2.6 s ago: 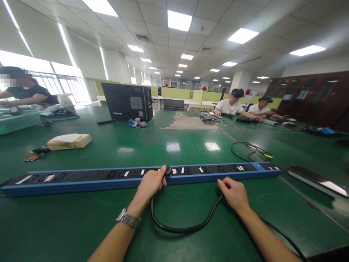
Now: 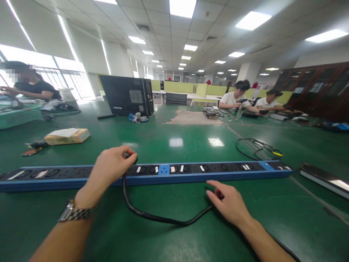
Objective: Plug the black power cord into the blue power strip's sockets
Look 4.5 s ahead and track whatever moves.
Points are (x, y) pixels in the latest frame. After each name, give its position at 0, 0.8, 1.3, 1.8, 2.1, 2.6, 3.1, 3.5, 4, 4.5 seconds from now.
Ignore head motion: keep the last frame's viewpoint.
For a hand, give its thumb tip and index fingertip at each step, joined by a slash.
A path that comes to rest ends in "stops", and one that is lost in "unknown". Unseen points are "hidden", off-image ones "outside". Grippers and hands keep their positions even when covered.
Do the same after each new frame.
black power cord: (161, 220) (156, 230) (161, 231) (188, 227) (188, 226) (221, 222) (221, 226) (220, 228) (204, 216) (224, 204)
left hand: (137, 155)/(134, 158) (134, 164)/(132, 168) (144, 153)/(141, 156) (165, 163)/(165, 166) (167, 161)/(166, 162) (194, 161)/(194, 163) (195, 161)/(194, 162) (201, 160)/(197, 163) (185, 160)/(189, 159) (187, 165)/(188, 166)
right hand: (209, 192)/(206, 182) (201, 199)/(203, 206) (207, 188)/(207, 192) (227, 176)/(229, 185) (225, 177)/(227, 185) (251, 173)/(252, 179) (246, 172)/(248, 180) (224, 164)/(223, 166) (193, 161)/(194, 167) (196, 161)/(195, 167)

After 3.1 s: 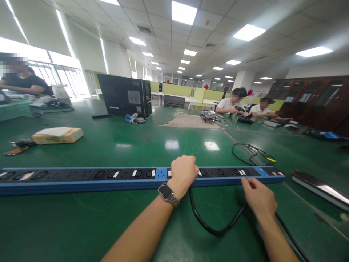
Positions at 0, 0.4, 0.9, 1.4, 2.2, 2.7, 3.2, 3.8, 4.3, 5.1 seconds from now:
black power cord: (217, 233) (217, 235) (201, 222) (221, 210) (217, 211) (214, 217) (239, 199) (276, 197) (277, 206) (299, 206)
left hand: (193, 165)/(191, 166) (199, 165)/(195, 168) (182, 164)/(186, 163) (185, 169)/(186, 170) stops
right hand: (242, 177)/(243, 185) (222, 169)/(220, 171) (191, 165)/(192, 171) (193, 165)/(192, 171) (190, 167)/(191, 168) (191, 168)/(192, 170) (205, 151)/(206, 154) (228, 164)/(229, 168) (228, 169)/(227, 169) (252, 164)/(249, 165)

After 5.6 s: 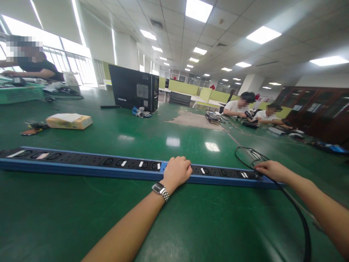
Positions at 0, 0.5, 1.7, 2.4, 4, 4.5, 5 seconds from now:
black power cord: (299, 211) (299, 213) (302, 221) hidden (317, 232) (314, 221) (311, 211)
right hand: (256, 168)/(254, 170) (254, 169)/(253, 171) (265, 166)/(262, 166) unknown

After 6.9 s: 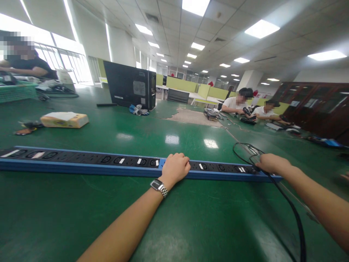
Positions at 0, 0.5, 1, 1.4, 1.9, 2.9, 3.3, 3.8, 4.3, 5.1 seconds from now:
black power cord: (293, 208) (293, 209) (295, 209) (278, 206) (273, 206) (242, 205) (231, 203) (229, 203) (228, 202) (220, 209)

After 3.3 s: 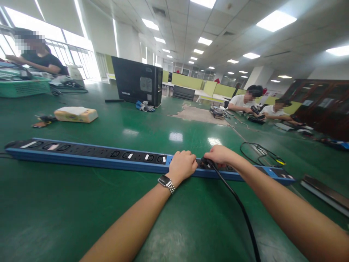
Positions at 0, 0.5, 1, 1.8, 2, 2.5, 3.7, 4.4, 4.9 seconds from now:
black power cord: (240, 204) (237, 203) (236, 202) (228, 208) (228, 210) (226, 212) (226, 202) (187, 192) (169, 204)
left hand: (195, 160)/(194, 162) (196, 160)/(194, 162) (196, 161)/(193, 163) (195, 160)/(192, 163) (196, 160)/(193, 163) (196, 161)/(193, 162) (205, 162)/(210, 154) (151, 136)/(148, 129) (171, 159)/(174, 152)
right hand: (205, 156)/(211, 164) (202, 155)/(208, 159) (200, 155)/(206, 161) (200, 157)/(205, 160) (200, 157)/(203, 161) (201, 157)/(208, 166) (210, 164)/(208, 162) (196, 223)/(186, 221) (205, 183)/(214, 193)

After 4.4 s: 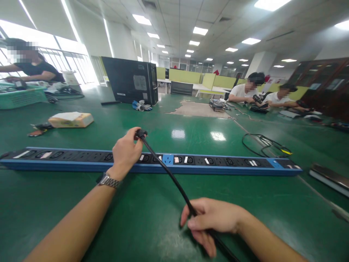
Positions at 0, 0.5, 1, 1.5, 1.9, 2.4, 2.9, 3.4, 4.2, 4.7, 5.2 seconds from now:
black power cord: (183, 193) (163, 206) (163, 208) (163, 217) (163, 220) (165, 218) (169, 218) (171, 216) (169, 213) (145, 189) (146, 201)
left hand: (143, 137)/(139, 129) (165, 159)/(169, 151) (165, 160)/(166, 153) (167, 162)/(170, 154) (168, 165)/(173, 154) (166, 164)/(167, 153) (164, 162)/(165, 154) (161, 159)/(158, 172) (167, 158)/(168, 161) (119, 147)/(116, 159) unknown
right hand: (190, 227)/(183, 223) (201, 182)/(212, 191) (192, 183)/(201, 192) (190, 186)/(199, 190) (187, 188)/(195, 190) (190, 184)/(197, 188) (193, 178)/(203, 187) (196, 175)/(208, 184) (197, 176)/(197, 181) (189, 184)/(188, 185) (190, 185)/(188, 187)

